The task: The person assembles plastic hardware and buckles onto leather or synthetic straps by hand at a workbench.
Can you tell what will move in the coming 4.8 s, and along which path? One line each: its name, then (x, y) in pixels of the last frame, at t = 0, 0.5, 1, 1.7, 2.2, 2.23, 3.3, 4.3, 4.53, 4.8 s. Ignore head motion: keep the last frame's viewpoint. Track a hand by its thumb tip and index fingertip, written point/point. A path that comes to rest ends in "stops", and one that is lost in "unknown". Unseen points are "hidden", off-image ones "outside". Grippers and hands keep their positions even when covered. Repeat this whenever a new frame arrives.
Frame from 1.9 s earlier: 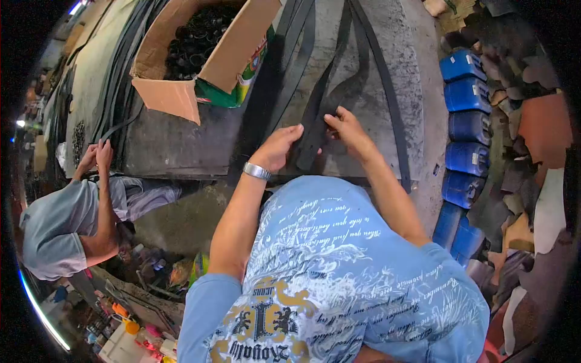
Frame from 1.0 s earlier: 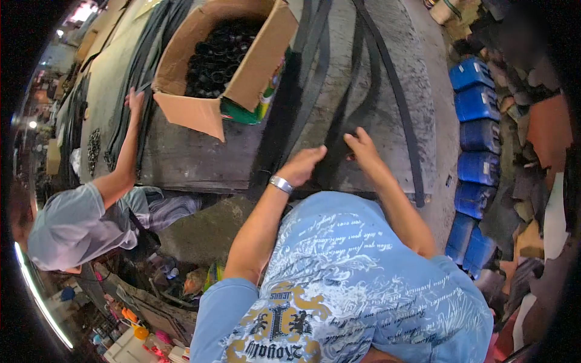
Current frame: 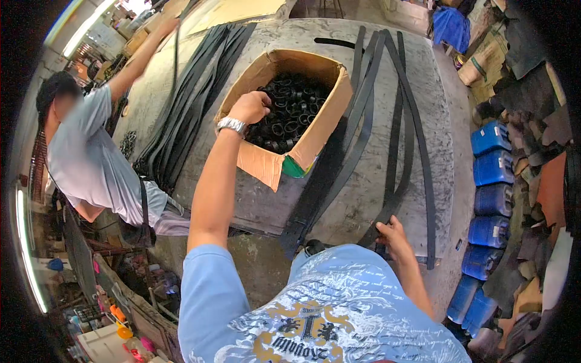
long black strap: (409, 141) (408, 140) (405, 141) (410, 149) (410, 161) (410, 162) (402, 171) (377, 161) (351, 172) (347, 172)
small black keeper loop: hidden (281, 102) (288, 100) (358, 210) (363, 223) (364, 224) (375, 218) (336, 233) (307, 231) (305, 232)
left hand: (267, 111)/(265, 105) (280, 93)/(280, 100) (287, 95)/(290, 95) (358, 216)/(359, 204) (363, 226)/(365, 224) (364, 226)/(366, 225) (375, 225)/(376, 220) (336, 238)/(339, 234) (304, 238)/(308, 231) (303, 239)/(307, 231)
right hand: (378, 224)/(379, 218) (384, 224)/(384, 220) (380, 223)/(381, 218) (396, 182)/(400, 175) (383, 201)/(387, 191) (383, 202)/(387, 191) (384, 206)/(385, 214) (366, 185)/(367, 180) (343, 186)/(347, 179) (339, 187)/(343, 182)

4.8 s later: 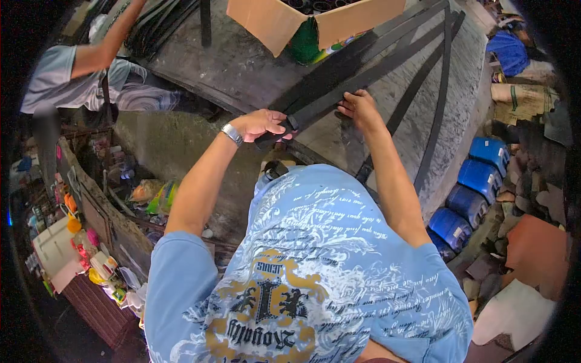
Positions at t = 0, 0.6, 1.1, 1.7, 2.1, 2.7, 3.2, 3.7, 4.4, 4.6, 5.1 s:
long black strap: (363, 80) (386, 74) (402, 66) (415, 50) (416, 54) (416, 53) (416, 58) (416, 59) (402, 57) (402, 52) (398, 51)
left hand: (286, 130)/(292, 125) (299, 138)/(299, 131) (348, 147)/(352, 137) outside outside outside outside outside outside (324, 5)/outside outside
right hand: (345, 92)/(351, 91) (373, 96)/(375, 94) (369, 136)/(353, 138) (438, 116)/(433, 110) (421, 127)/(416, 122) (414, 118)/(408, 113) (412, 122)/(405, 117) (410, 128)/(404, 121) (403, 119)/(398, 116) (402, 113)/(397, 110) (401, 111)/(397, 110)

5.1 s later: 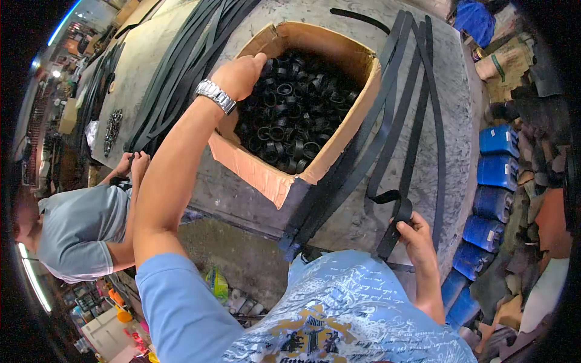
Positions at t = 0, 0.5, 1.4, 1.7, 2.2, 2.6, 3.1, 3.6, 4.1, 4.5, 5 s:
long black strap: (388, 150) (385, 147) (386, 147) (395, 147) (407, 145) (403, 150) (395, 156) (391, 153) stops
left hand: (250, 77)/(255, 65) (292, 85)/(297, 75) (291, 76)/(292, 65) (315, 92)/(326, 78) (320, 84)/(326, 78) (306, 76)/(309, 72) (302, 88)/(301, 69) (307, 123)/(317, 111) (319, 133)/(310, 123) (315, 127)/(306, 119) (311, 95)/(315, 88)
right hand: (400, 224)/(397, 218) (397, 221)/(394, 215) (394, 220)/(392, 217) (392, 222)/(389, 218) (390, 226)/(386, 224) (386, 236)/(382, 230) (383, 237)/(380, 230) stops

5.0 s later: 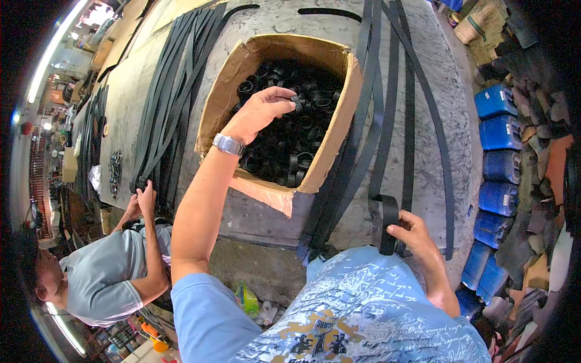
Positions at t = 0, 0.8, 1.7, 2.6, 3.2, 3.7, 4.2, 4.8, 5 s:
long black strap: (386, 141) (389, 142) (391, 149) (417, 164) (406, 179) (404, 182) (395, 195) (395, 189) (395, 189)
long black strap: (410, 118) (410, 118) (410, 118) (410, 118) (410, 118) (410, 118) (410, 118) (410, 118) (405, 161)
small black keeper loop: hidden hidden (290, 106) (294, 158) (371, 237) (366, 240) (348, 274) (340, 262) (345, 255)
left hand: (294, 106)/(297, 97) (297, 112)/(290, 93) (288, 112)/(293, 107) (311, 170)/(306, 141) (364, 242)/(373, 231) (358, 244)/(371, 239) (345, 275)/(348, 269) (345, 266)/(342, 261) (352, 259)/(348, 254)
right hand: (389, 229)/(386, 223) (391, 231)/(388, 223) (390, 235)/(388, 230) (424, 228)/(416, 218) (415, 233)/(408, 225) (409, 230)/(401, 220) (356, 245)/(350, 237) (398, 223)/(412, 217) (405, 220)/(413, 216)

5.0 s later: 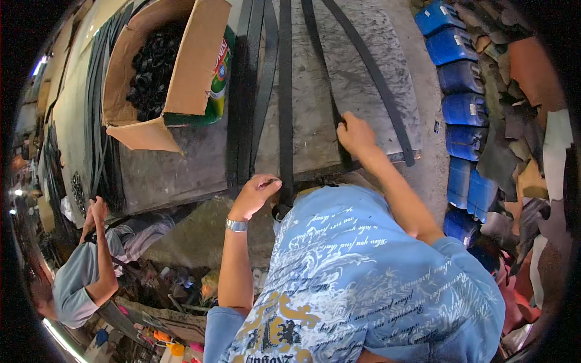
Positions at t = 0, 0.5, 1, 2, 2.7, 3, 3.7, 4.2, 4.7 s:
long black strap: (286, 91) (286, 91) (286, 91) (286, 91) (291, 36) (306, 35) (297, 152) (308, 234) outside
long black strap: (325, 73) (332, 87) (316, 77) (316, 77) (316, 33) (325, 37) (309, 127) (326, 189) outside
long black strap: (376, 73) (376, 73) (372, 56) (343, 26) (338, 24) (340, 41) (322, 164) (330, 248) outside
small black keeper loop: (271, 182) (279, 169) (282, 162) hidden hidden hidden hidden hidden hidden
left hand: (279, 184)/(277, 182) (287, 174)/(284, 166) (290, 165)/(282, 156) (306, 148)/(298, 144) (314, 126)/(309, 126) (116, 79)/(92, 75) (336, 234)/(334, 220) (319, 310)/(311, 298) outside
right hand: (334, 127)/(344, 121) (342, 127)/(343, 129) (387, 123)/(398, 111) (348, 143)/(351, 137) (330, 135)/(330, 122) (347, 136)/(339, 126) (343, 225)/(333, 212) (344, 176)/(300, 181) outside

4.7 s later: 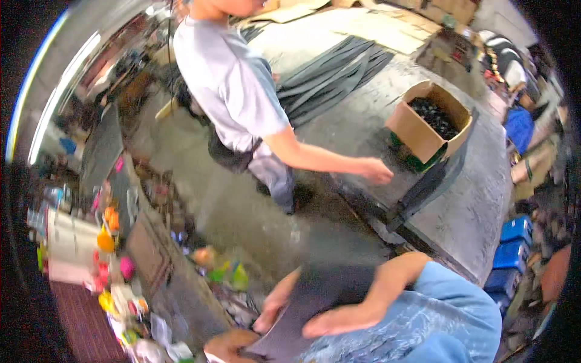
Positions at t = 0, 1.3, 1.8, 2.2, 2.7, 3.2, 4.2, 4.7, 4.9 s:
long black strap: (322, 277) (156, 153) (143, 120) (148, 104) (144, 88) (143, 84) (143, 66) (150, 51) (154, 46)
long black strap: (334, 280) (158, 153) (146, 120) (150, 105) (147, 88) (145, 84) (143, 66) (150, 51) (154, 46)
long black strap: (350, 281) (159, 152) (147, 118) (152, 103) (149, 86) (149, 84) (142, 65) (146, 52) (147, 47)
left hand: (265, 354)/(266, 345) (160, 182)/(159, 192) (140, 162)/(145, 166) (138, 141)/(143, 144) (136, 129)/(138, 131) (136, 119)/(137, 122) (125, 114)/(127, 115) (131, 103)/(134, 104) (140, 88)/(142, 88)
right hand: (313, 330)/(277, 303) (152, 155)/(153, 159) (141, 118)/(141, 121) (147, 104)/(147, 106) (138, 85)/(139, 86) (136, 78)/(137, 79) (125, 69)/(129, 67) (137, 51)/(141, 48) (146, 32)/(147, 32)

